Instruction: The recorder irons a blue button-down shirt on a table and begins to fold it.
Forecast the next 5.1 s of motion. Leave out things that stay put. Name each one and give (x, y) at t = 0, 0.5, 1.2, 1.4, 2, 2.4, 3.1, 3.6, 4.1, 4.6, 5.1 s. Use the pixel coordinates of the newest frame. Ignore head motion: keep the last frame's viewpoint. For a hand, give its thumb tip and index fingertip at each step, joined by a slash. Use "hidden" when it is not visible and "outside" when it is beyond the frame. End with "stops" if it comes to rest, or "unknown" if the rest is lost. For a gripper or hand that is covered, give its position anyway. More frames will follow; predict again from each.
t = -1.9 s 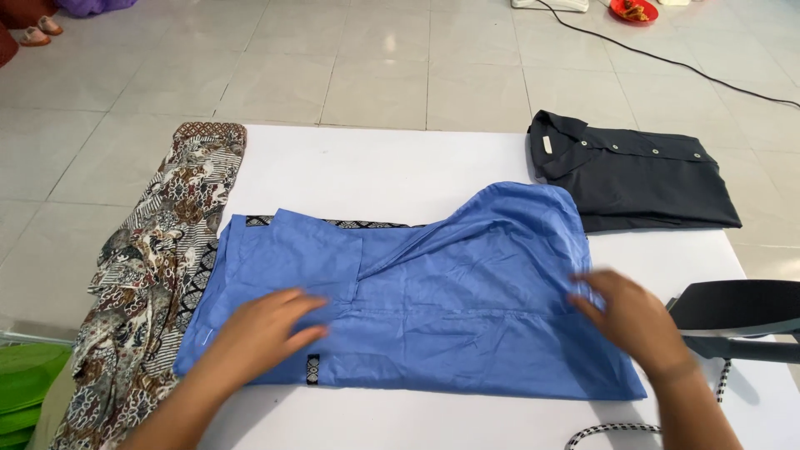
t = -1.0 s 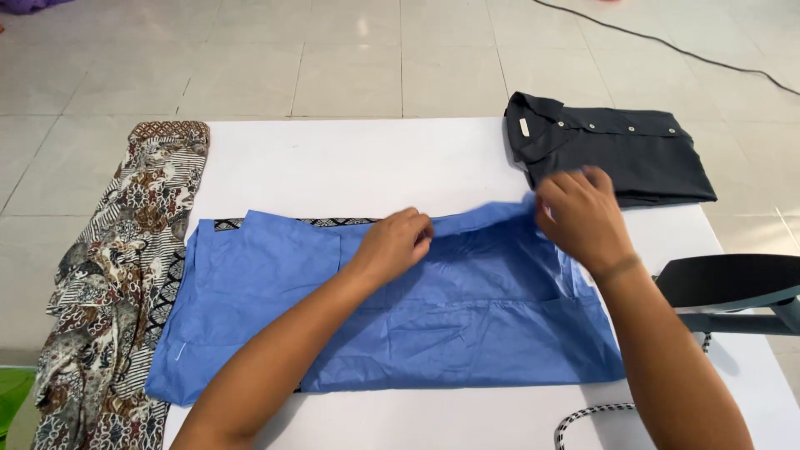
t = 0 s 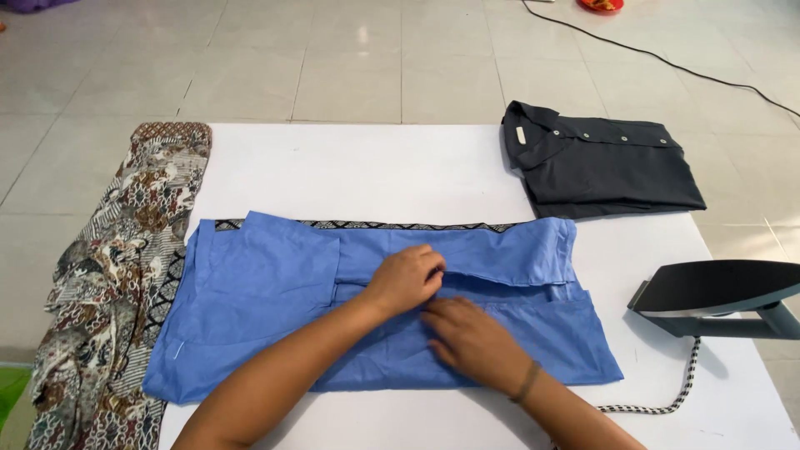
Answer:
left hand: (439, 277)/(436, 274) (395, 264)/(389, 225) (392, 266)/(380, 228) (390, 267)/(380, 229) (345, 246)/(342, 213) (262, 241)/(269, 223) (185, 355)/(189, 342) (254, 378)/(254, 321) (303, 378)/(296, 319) (272, 350)/(260, 300) (273, 355)/(263, 309)
right hand: (434, 342)/(430, 316) (399, 295)/(412, 284) (581, 274)/(608, 243) (484, 279)/(505, 233) (483, 279)/(507, 238) (331, 262)/(342, 246) (282, 371)/(279, 357) (303, 392)/(291, 345) (338, 306)/(322, 294) (325, 309)/(323, 300) (323, 303)/(319, 299)

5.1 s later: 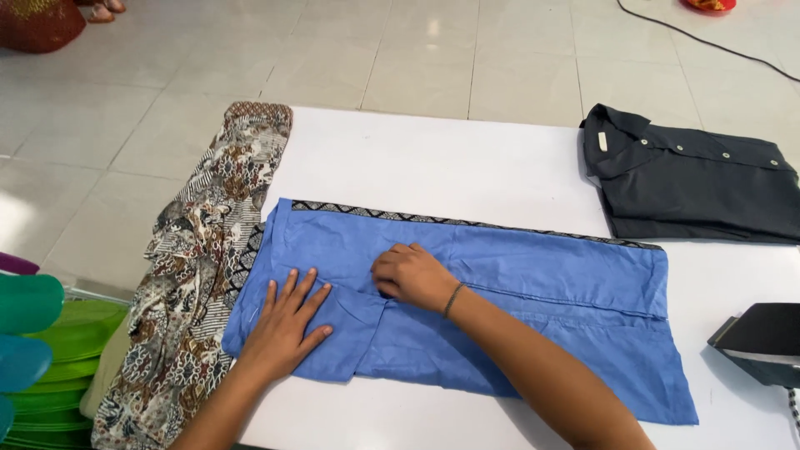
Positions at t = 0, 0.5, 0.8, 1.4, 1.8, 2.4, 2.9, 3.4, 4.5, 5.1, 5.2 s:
left hand: (331, 328)/(326, 282) (329, 315)/(327, 274) (313, 299)/(314, 287) (305, 350)/(312, 336) (307, 346)/(309, 335) (295, 293)/(301, 247) (301, 250)/(303, 243) (305, 265)/(308, 254) (299, 246)/(280, 231) (311, 296)/(313, 262) (302, 298)/(302, 266)
right hand: (382, 285)/(379, 281) (376, 292)/(356, 279) (374, 295)/(366, 289) (356, 248)/(362, 251) (354, 271)/(338, 265) (354, 209)/(359, 214) (365, 213)/(370, 218) (366, 228)/(373, 221) (371, 220)/(379, 207) (368, 274)/(367, 234) (371, 276)/(369, 238)

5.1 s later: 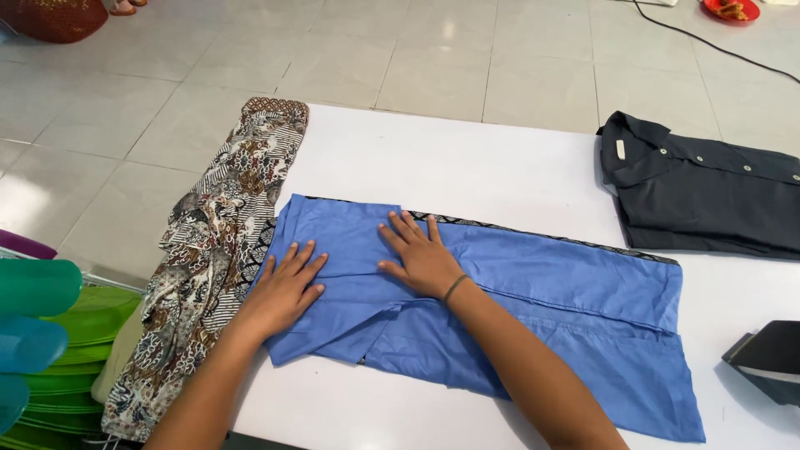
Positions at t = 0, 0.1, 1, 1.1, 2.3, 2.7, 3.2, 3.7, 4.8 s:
blue shirt with patterned trim: (462, 307) (462, 307) (464, 299) (461, 303) (455, 319) (459, 320) (459, 320) (459, 320) (443, 307)
gray electric iron: (769, 360) (769, 360) (769, 360) (769, 360) (769, 360) (769, 360) (769, 360) outside (298, 319)
left hand: (322, 286)/(324, 253) (312, 289)/(313, 257) (320, 264)/(322, 237) (348, 304)/(348, 261) (422, 288)/(418, 240) (429, 289)/(423, 240) (410, 291)/(415, 247) (319, 336)/(309, 293) (224, 294)/(240, 284)
right hand: (378, 267)/(379, 227) (382, 269)/(381, 231) (394, 297)/(393, 270) (410, 324)/(409, 284) (440, 287)/(452, 241) (567, 276)/(614, 253) (674, 310)/(734, 286) outside (264, 331)/(284, 308)

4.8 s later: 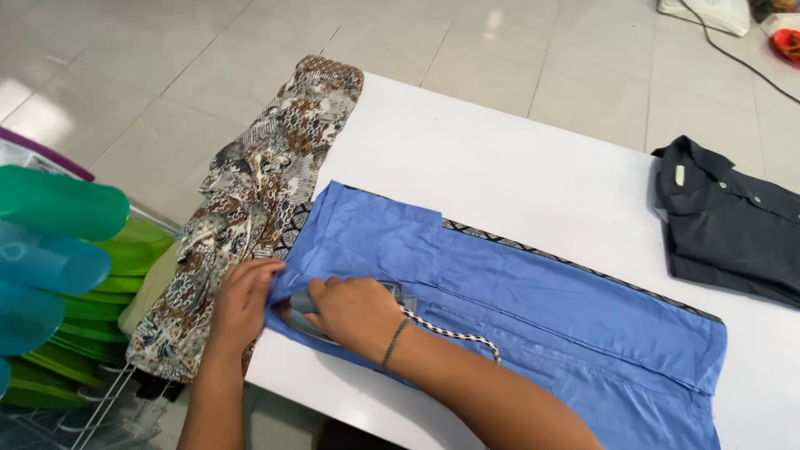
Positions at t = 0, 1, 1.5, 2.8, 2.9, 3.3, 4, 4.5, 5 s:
gray electric iron: (340, 312) (377, 296) (422, 306) (531, 374) (533, 380) (538, 387) (478, 373) (522, 382) (522, 382)
left hand: (266, 273)/(281, 264) (315, 330)/(304, 256) (321, 331)/(323, 271) (419, 375)/(431, 304) (418, 375)/(430, 304) (418, 375)/(430, 303) (414, 340)/(429, 301) (410, 334)/(423, 291) (420, 303)/(430, 259)
right hand: (304, 319)/(325, 298) (348, 289)/(372, 276) (394, 298)/(417, 286) (505, 376)/(515, 354) (508, 387)/(513, 356) (518, 403)/(518, 368) (457, 409)/(459, 371) (597, 365)/(601, 320) (613, 330)/(637, 291)

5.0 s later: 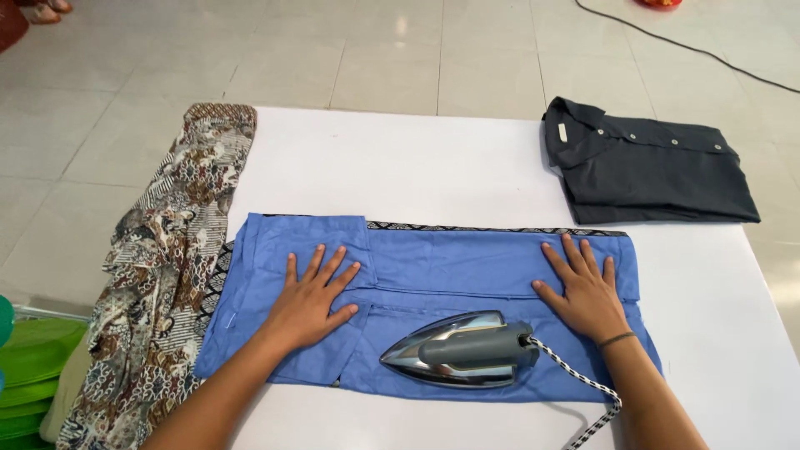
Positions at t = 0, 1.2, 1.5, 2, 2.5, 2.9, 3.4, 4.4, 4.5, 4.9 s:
gray electric iron: (456, 351) (439, 343) (412, 346) (421, 342) (426, 336) (433, 345) (427, 351) (436, 329) (436, 326) (442, 327)
right hand: (535, 284)/(546, 244) (422, 347)/(448, 327) (392, 361)/(408, 331) (402, 354)/(428, 336) (402, 341)/(420, 323) (412, 353)/(421, 330) (411, 369)/(416, 344) (416, 335)/(425, 313) (416, 328)/(427, 308) (423, 326)/(437, 307)

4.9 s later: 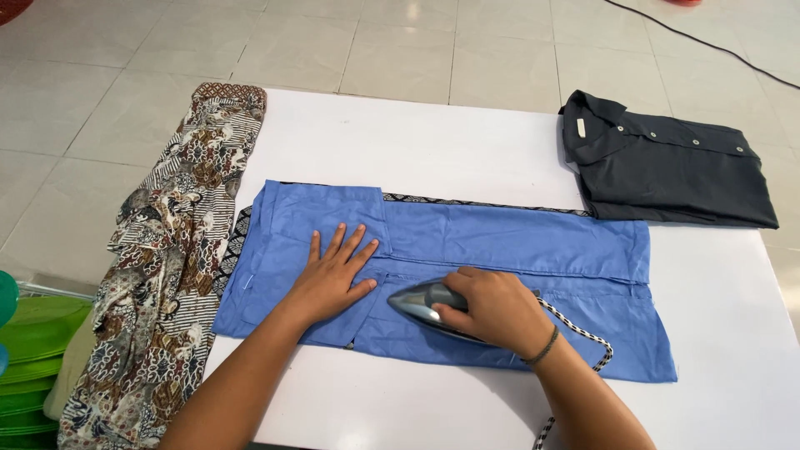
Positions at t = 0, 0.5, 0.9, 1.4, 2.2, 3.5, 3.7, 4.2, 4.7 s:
gray electric iron: (456, 310) (460, 307) (442, 327) (451, 320) (448, 324) (452, 323) stops
right hand: (438, 307)/(451, 290) (439, 303)/(456, 291) (426, 332)/(432, 310) (430, 327)/(430, 300) (419, 325)/(427, 302) (423, 326)/(430, 301) stops

